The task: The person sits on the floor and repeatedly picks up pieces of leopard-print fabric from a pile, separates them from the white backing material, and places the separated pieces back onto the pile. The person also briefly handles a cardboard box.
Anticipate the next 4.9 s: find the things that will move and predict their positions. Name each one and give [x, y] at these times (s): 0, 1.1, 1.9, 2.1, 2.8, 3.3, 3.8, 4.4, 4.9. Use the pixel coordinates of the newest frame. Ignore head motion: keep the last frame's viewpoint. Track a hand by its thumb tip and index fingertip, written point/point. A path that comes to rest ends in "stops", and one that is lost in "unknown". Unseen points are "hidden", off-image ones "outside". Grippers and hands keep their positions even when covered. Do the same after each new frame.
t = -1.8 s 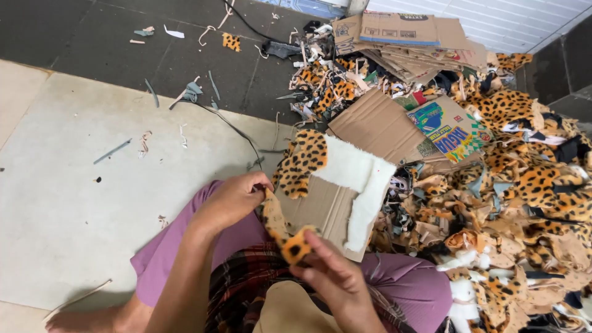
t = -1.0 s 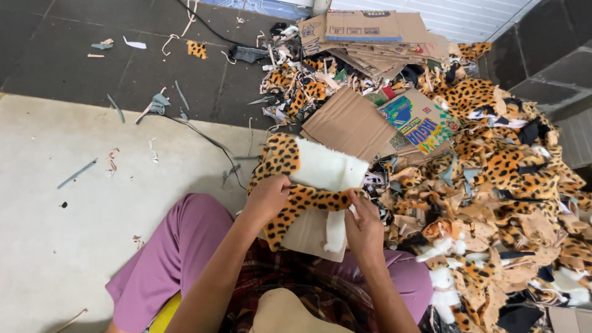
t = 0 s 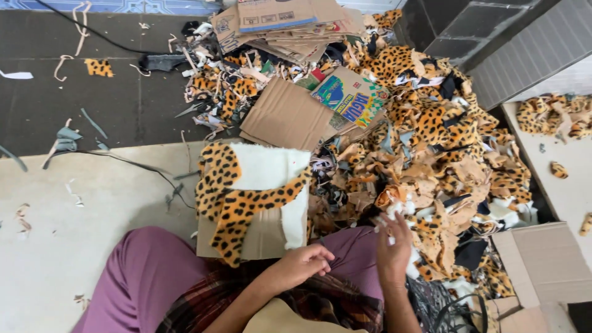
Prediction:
wide leopard-print fabric piece: hidden [412, 235] [267, 243] [261, 234] [273, 220] stops
small leopard-print fabric piece: hidden hidden hidden hidden hidden hidden hidden [424, 236] [365, 260]
left hand: [323, 262]/[331, 261] [389, 241]/[391, 205] [249, 250]/[252, 227] [241, 240]/[244, 219] [248, 221]/[228, 199] [263, 238]/[247, 211] [372, 245]/[368, 209] [412, 230]/[403, 216] [366, 235]/[377, 233]
right hand: [379, 228]/[379, 218] [429, 211]/[430, 216] [271, 229]/[266, 223] [272, 215]/[270, 206] [247, 203]/[246, 179] [245, 207]/[240, 182] [370, 209]/[372, 196] [435, 226]/[440, 224] [379, 247]/[384, 243]

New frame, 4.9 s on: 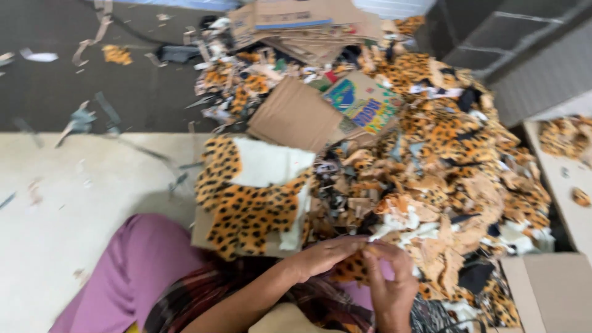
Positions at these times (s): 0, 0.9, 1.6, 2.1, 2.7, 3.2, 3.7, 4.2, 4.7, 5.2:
small leopard-print fabric piece: [352, 268] [214, 221] [207, 224] [212, 216] stops
left hand: [354, 243]/[368, 242] [184, 237]/[185, 216] [175, 227]/[179, 211] [218, 222]/[202, 199] [281, 205]/[265, 177] [269, 216]/[254, 192] [270, 206]/[257, 184] [318, 230]/[313, 199] [396, 280]/[394, 251] [388, 249]/[388, 224]
right hand: [366, 257]/[372, 253] [204, 201]/[202, 198] [188, 216]/[189, 218] [195, 215]/[197, 198] [281, 193]/[277, 166] [258, 184]/[257, 164] [260, 175]/[259, 156] [314, 202]/[321, 176] [404, 259]/[421, 247] [445, 253]/[435, 260]

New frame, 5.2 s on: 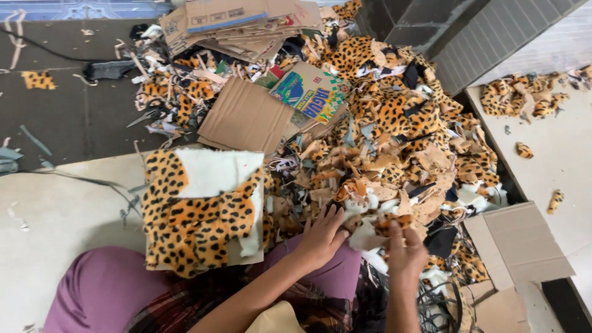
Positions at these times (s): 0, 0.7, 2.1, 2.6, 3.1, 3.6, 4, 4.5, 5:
long tapered leopard-print fabric piece: [392, 223] [331, 227] [259, 249] [228, 203] [234, 208] stops
left hand: [345, 233]/[343, 210] [315, 231]/[318, 227] [235, 285]/[251, 281] [209, 259]/[211, 231] [196, 239]/[196, 218] [229, 229]/[219, 204] [231, 232]/[219, 206] [348, 260]/[347, 227] [330, 237]/[326, 208]
right hand: [397, 226]/[389, 234] [329, 238]/[321, 213] [264, 226]/[261, 223] [236, 170]/[230, 163] [215, 187]/[224, 157] [211, 213]/[200, 183] [207, 220]/[201, 188] [378, 229]/[382, 226] [407, 225]/[405, 222]

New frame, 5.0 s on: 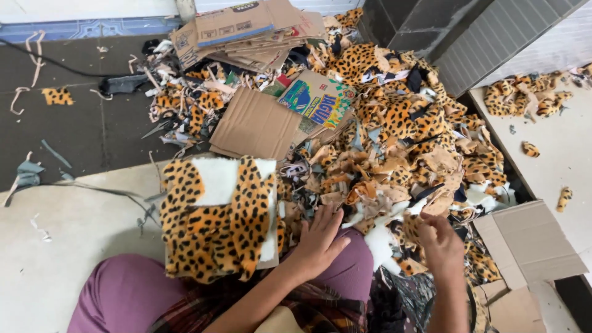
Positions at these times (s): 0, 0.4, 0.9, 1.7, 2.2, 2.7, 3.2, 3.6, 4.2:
irregular leopard-print fabric piece: [415, 228] [301, 242] [216, 231] [213, 194] [216, 199] [212, 196] [215, 206] [219, 201] [219, 201]
left hand: [345, 240]/[340, 210] [287, 267]/[285, 276] [196, 260]/[203, 235] [207, 200]/[213, 178] [185, 190]/[189, 182] [177, 195]/[177, 186] [178, 209]/[158, 188] [187, 207]/[172, 185] [215, 208]/[200, 189]
right hand: [424, 227]/[421, 223] [317, 220]/[310, 214] [229, 210]/[226, 205] [220, 198]/[207, 187] [240, 213]/[237, 207] [245, 211]/[245, 208] [230, 185]/[232, 167] [223, 207]/[216, 185] [221, 206]/[218, 184]

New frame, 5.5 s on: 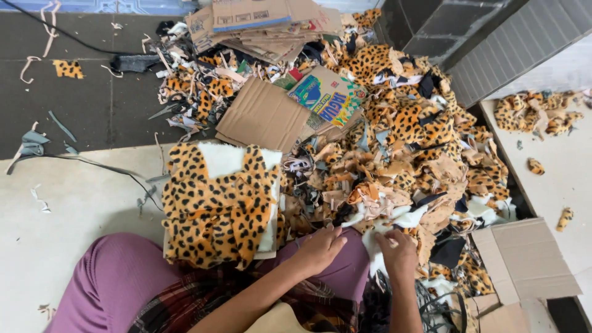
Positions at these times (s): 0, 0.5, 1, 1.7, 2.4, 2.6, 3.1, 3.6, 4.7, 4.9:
broad white fur strip: [376, 242] [327, 216] [288, 237] [202, 211] [214, 219] [219, 219] [224, 224] stops
left hand: [344, 239]/[340, 229] [329, 221]/[330, 230] [278, 260]/[283, 259] [174, 219]/[177, 201] [177, 218]/[186, 193] [177, 227]/[179, 205] [211, 208]/[192, 183] [212, 204]/[196, 180] [361, 230]/[355, 205] [359, 232]/[352, 208]
right hand: [376, 236]/[383, 240] [323, 244]/[326, 234] [298, 208]/[295, 208] [273, 202]/[275, 197] [250, 230]/[243, 213] [247, 216]/[244, 197] [238, 207]/[242, 176] [231, 204]/[232, 181] [395, 230]/[390, 208] [407, 227]/[411, 215]

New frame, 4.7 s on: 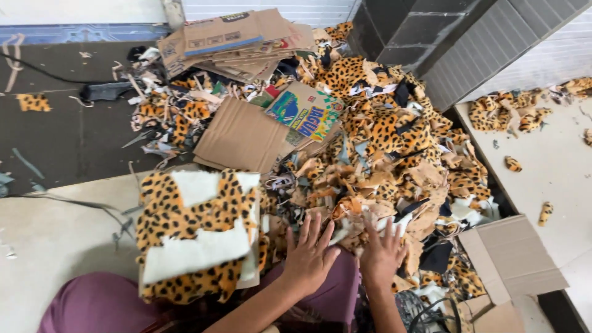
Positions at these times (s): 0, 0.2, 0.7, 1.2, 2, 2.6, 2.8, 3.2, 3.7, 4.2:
curved white fur piece: [397, 226] [398, 228] [339, 242] [243, 279] [162, 257] [148, 246] stops
left hand: [336, 251]/[330, 224] [335, 251]/[328, 226] [298, 255]/[310, 242] [196, 307]/[213, 278] [156, 280]/[150, 263] [159, 266]/[139, 250] [175, 260]/[154, 240] [195, 228]/[195, 210] [168, 247]/[168, 227] [131, 289]/[141, 268]
right hand: [374, 245]/[368, 222] [387, 239]/[390, 226] [366, 252]/[357, 244] [248, 246]/[249, 252] [157, 247]/[146, 218] [158, 250]/[157, 224] [183, 235]/[167, 205] [296, 175]/[292, 170] [186, 260]/[181, 251] outside

